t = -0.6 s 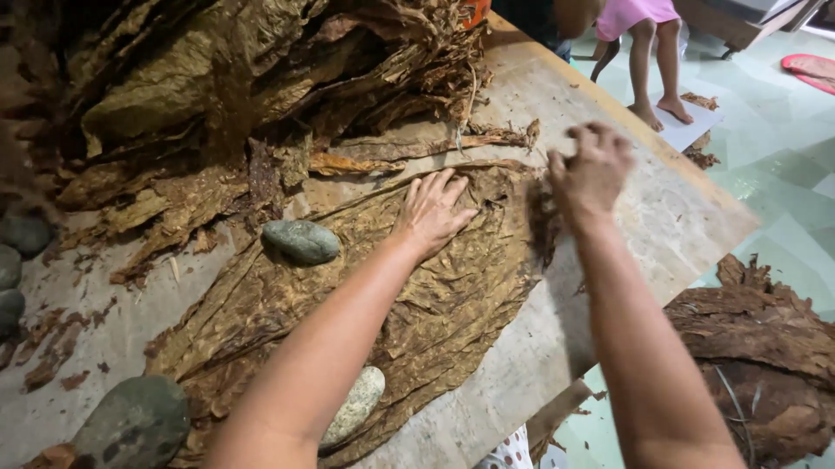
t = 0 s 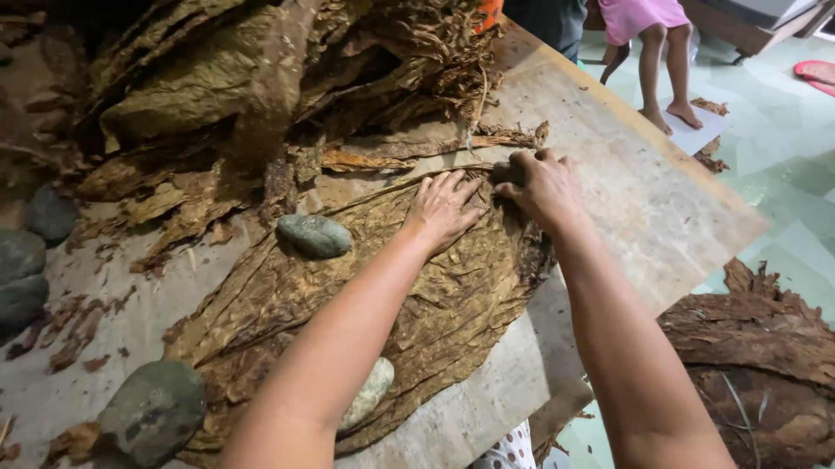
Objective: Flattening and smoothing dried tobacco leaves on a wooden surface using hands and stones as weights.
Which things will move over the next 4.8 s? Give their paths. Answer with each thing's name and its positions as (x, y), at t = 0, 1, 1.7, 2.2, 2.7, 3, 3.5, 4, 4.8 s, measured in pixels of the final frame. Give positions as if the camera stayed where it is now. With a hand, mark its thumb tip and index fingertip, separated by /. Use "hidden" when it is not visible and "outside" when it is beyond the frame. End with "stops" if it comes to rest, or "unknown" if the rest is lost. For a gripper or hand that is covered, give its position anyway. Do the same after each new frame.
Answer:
left hand: (479, 213)/(477, 183) (361, 240)/(370, 214) outside/(189, 461) unknown
right hand: (502, 193)/(512, 164) (384, 331)/(384, 272) (376, 289)/(371, 258) (352, 310)/(365, 257) (346, 302)/(359, 253) (354, 301)/(362, 253) (358, 301)/(365, 254) (365, 293)/(372, 249) (357, 300)/(361, 255)

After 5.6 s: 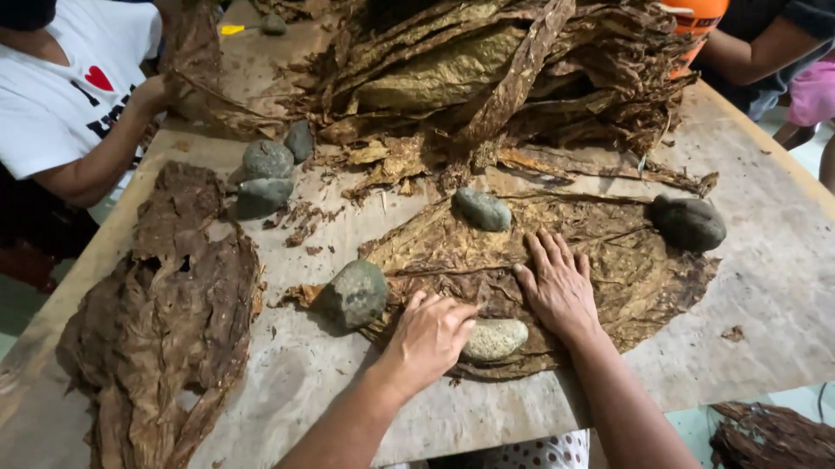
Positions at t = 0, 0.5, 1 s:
left hand: (471, 325)/(474, 311) (471, 326)/(475, 312) (375, 321)/(313, 333)
right hand: (517, 265)/(529, 232) (517, 265)/(528, 232) (598, 236)/(593, 222)

